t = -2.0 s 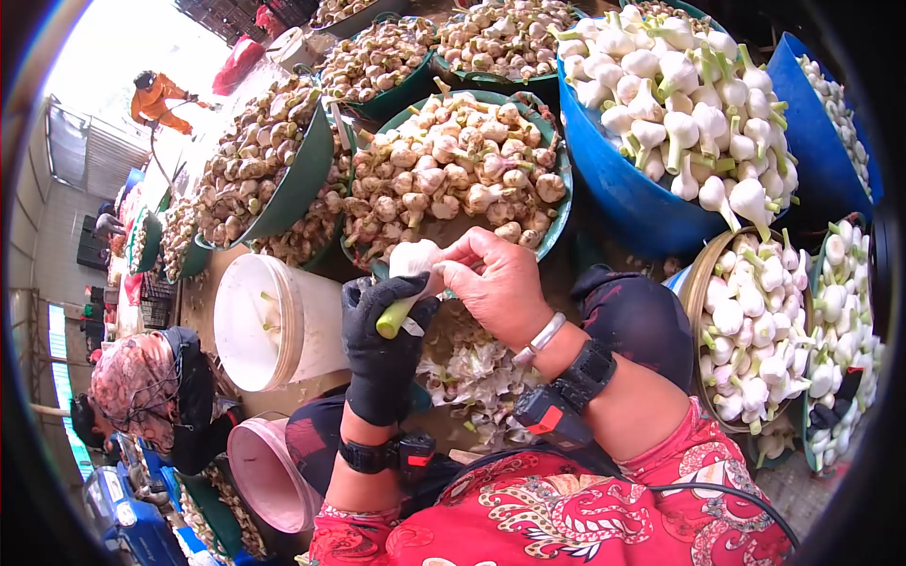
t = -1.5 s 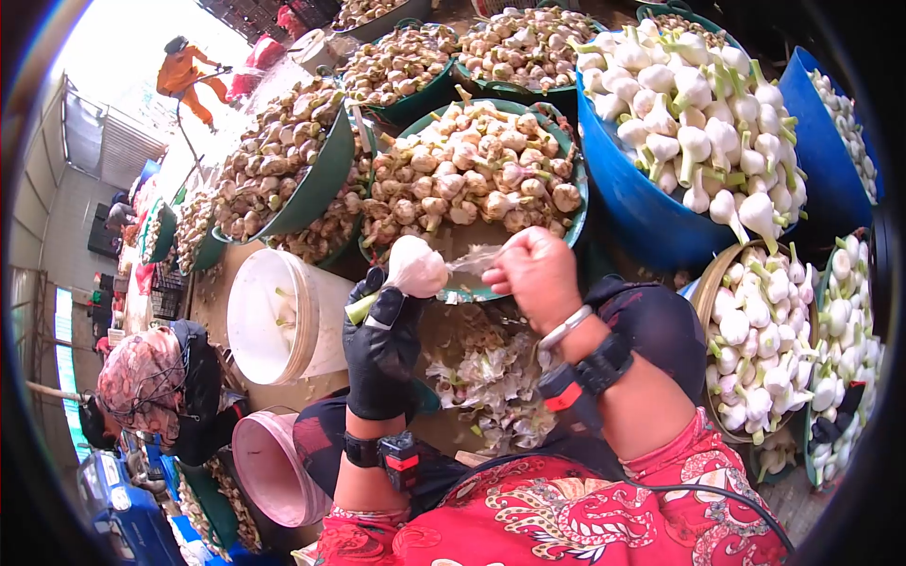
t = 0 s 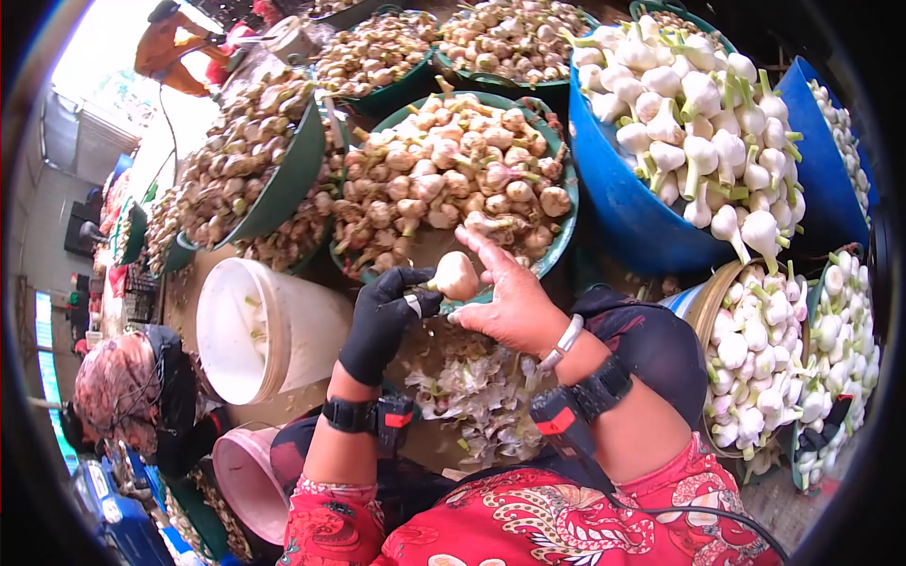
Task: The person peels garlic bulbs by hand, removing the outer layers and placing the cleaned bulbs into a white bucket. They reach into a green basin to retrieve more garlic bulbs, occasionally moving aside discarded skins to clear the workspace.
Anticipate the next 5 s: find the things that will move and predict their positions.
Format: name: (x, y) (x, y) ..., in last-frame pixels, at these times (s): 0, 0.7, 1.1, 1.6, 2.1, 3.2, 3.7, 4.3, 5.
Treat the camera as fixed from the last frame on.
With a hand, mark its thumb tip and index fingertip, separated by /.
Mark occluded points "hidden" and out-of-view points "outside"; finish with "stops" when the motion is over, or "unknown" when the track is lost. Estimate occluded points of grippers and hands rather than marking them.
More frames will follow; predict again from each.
garlic bulb with green stem: (454, 276) (441, 321) (448, 328) (447, 338) (445, 355) hidden hidden hidden hidden
garlic bulb with green stem: hidden hidden hidden hidden hidden (423, 276) (403, 276) (437, 326) (453, 335)
left hand: (430, 295)/(431, 274) (402, 336)/(414, 317) (413, 336)/(423, 311) (419, 341)/(425, 320) (419, 367)/(420, 327) (371, 309)/(377, 298) (403, 266)/(401, 262) (397, 323)/(408, 311) (415, 334)/(420, 321)
right hand: (459, 307)/(461, 237) (434, 361)/(442, 292) (458, 330)/(456, 303) (457, 325)/(440, 318) (453, 335)/(439, 342) (520, 243)/(508, 240) (496, 249)/(484, 242) (437, 346)/(430, 296) (460, 309)/(439, 323)

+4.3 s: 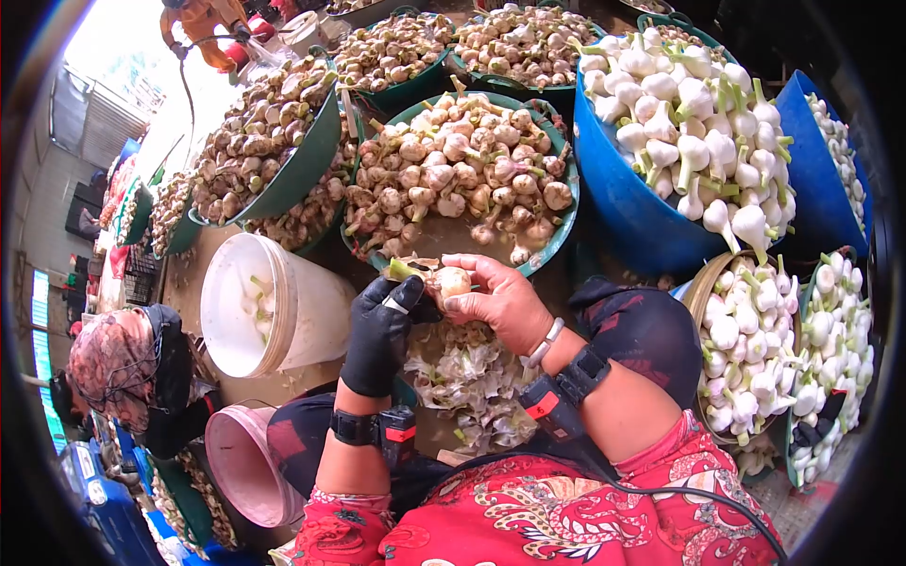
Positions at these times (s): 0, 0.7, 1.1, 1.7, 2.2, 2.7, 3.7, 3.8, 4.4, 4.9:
garlic bulb with green stem: (449, 284) (463, 295) (462, 315) (406, 294) (424, 298) (430, 313) (217, 272) hidden hidden hidden
garlic bulb with green stem: hidden hidden hidden hidden hidden hidden hidden hidden (501, 250) (451, 269)
left hand: (411, 282)/(421, 274) (426, 296)/(431, 285) (420, 333)/(422, 320) (378, 304)/(388, 289) (384, 303)/(387, 282) (393, 296)/(395, 280) (257, 264)/(247, 242) (340, 254)/(337, 235) (502, 250)/(498, 246) (429, 273)/(437, 260)
right hand: (449, 302)/(443, 259) (470, 271)/(449, 286) (469, 285)/(445, 315) (452, 325)/(440, 318) (447, 305)/(450, 279) (457, 312)/(464, 308) (562, 202)/(549, 203) (567, 195)/(554, 192) (554, 189)/(546, 185) (441, 294)/(447, 237)

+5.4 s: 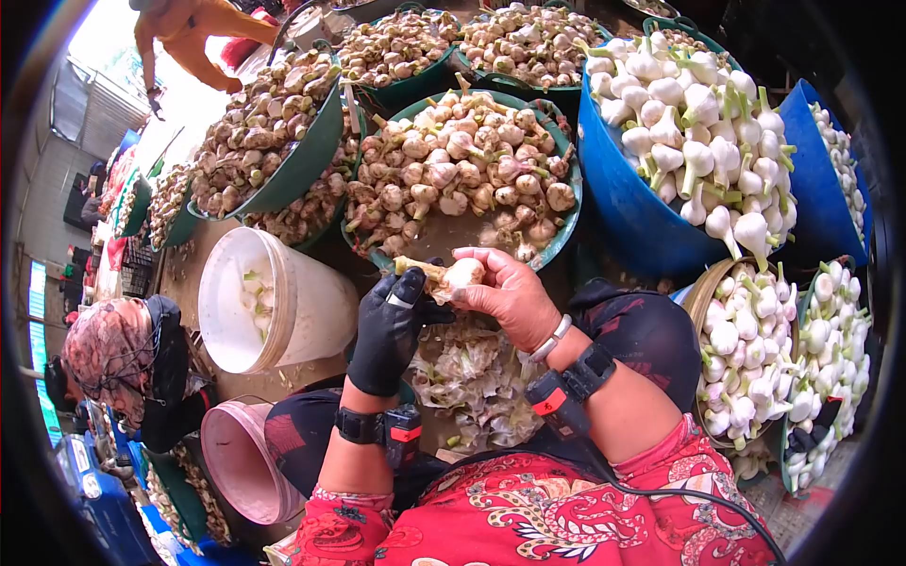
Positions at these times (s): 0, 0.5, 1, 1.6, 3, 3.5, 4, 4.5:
garlic bulb with green stem: (462, 277) (463, 286) (463, 286) (458, 348) (440, 298) (453, 282) (449, 297) (452, 303)
left hand: (420, 278)/(435, 272) (425, 284)/(438, 280) (426, 293)/(437, 283) (427, 319)/(429, 298) (401, 316)/(405, 289) (458, 310)/(443, 291) (440, 321)/(429, 299) (427, 323)/(416, 301)
right hand: (457, 285)/(455, 256) (463, 283)/(457, 267) (456, 303)/(459, 265) (461, 312)/(440, 342) (462, 319)/(449, 293) (469, 290)/(472, 265) (480, 285)/(475, 284) (489, 285)/(482, 284)

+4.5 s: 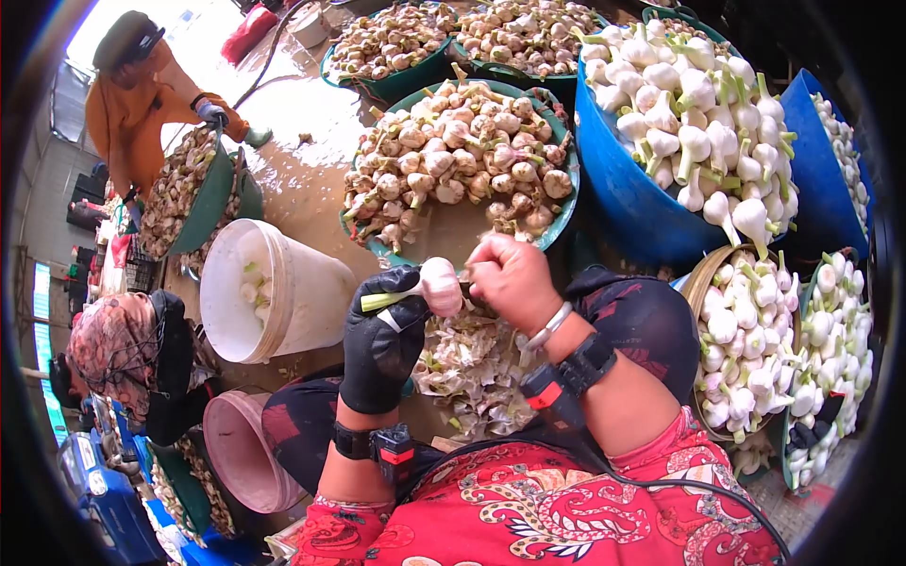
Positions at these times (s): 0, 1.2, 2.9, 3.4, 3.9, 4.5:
garlic bulb with short stem: hidden hidden (458, 252) (386, 325) (372, 349) (341, 358)
left hand: (414, 306)/(404, 284) (447, 330)/(461, 321) (445, 264)/(453, 248) (357, 337)/(375, 319) (344, 360)/(355, 340) (328, 371)/(330, 350)
right hand: (478, 268)/(470, 268) (463, 287)/(466, 289) (456, 272)/(455, 222) (390, 334)/(388, 292) (377, 351)/(379, 318) (334, 360)/(336, 345)

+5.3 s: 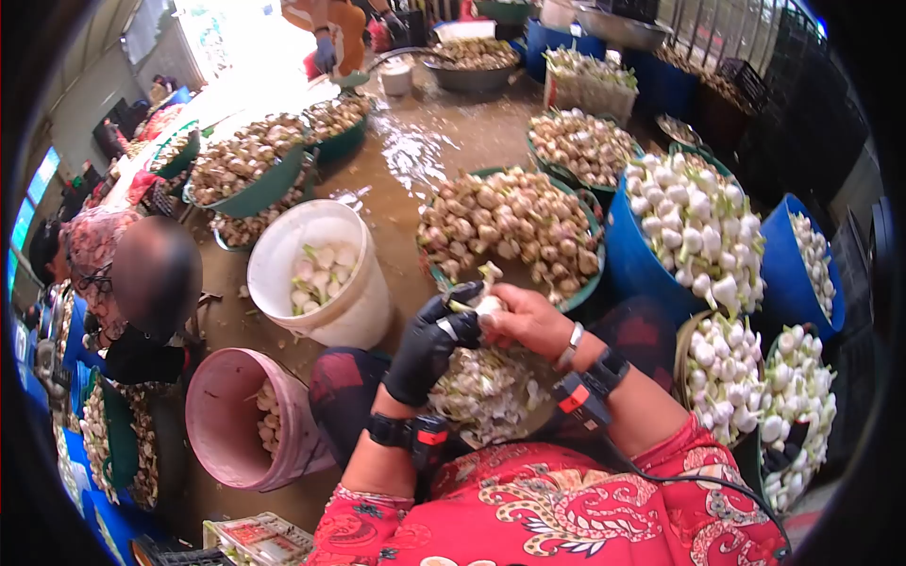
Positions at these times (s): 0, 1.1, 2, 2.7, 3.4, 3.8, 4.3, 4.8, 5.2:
garlic bulb with short stem: (488, 310) (519, 282) (238, 285) hidden hidden hidden hidden hidden hidden
garlic bulb with green stem: hidden hidden hidden (552, 292) (549, 253) (537, 250) (533, 251) (526, 260) (526, 295)
left hand: (467, 320)/(474, 293) (506, 283)/(518, 274) (229, 304)/(227, 280) (556, 292)/(548, 292) (546, 265)/(551, 257) (519, 246)/(526, 251) (518, 247)/(522, 247) (513, 258)/(517, 260) (511, 282)/(522, 268)
right hand: (487, 315)/(479, 313) (535, 284)/(541, 292) (560, 276)/(559, 281) (615, 216)/(610, 214) (544, 269)/(546, 235) (538, 252)/(527, 236) (538, 240)/(525, 232) (536, 243)/(520, 254) (524, 269)/(517, 292)

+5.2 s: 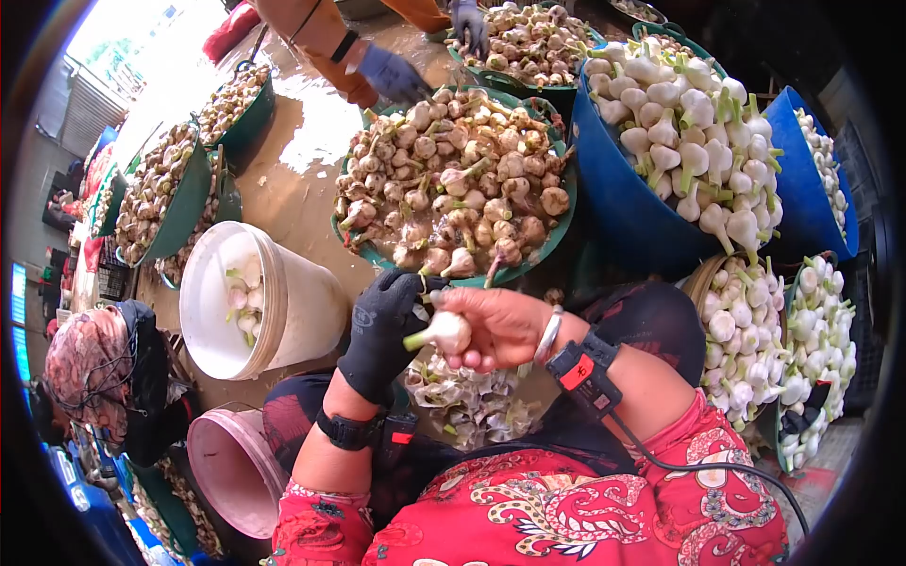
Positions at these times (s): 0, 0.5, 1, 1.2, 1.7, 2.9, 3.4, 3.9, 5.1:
garlic bulb with green stem: (449, 333) (450, 287) (407, 270) (399, 269) (412, 276) (397, 306) (404, 309) (389, 306) (163, 421)
left hand: (429, 306)/(439, 283) (408, 296)/(414, 255) (383, 273)/(394, 255) (389, 280)/(392, 258) (394, 288)/(392, 272) (387, 329)/(385, 296) (419, 352)/(412, 336) (360, 328)/(366, 296) (159, 433)/(158, 423)
right hand: (440, 290)/(435, 331) (465, 254)/(448, 269) (436, 333)/(436, 326) (460, 327)/(455, 323) (434, 267)/(436, 271) (427, 318)/(430, 310) (441, 304)/(439, 308) (436, 303)/(427, 303) (596, 182)/(583, 188)

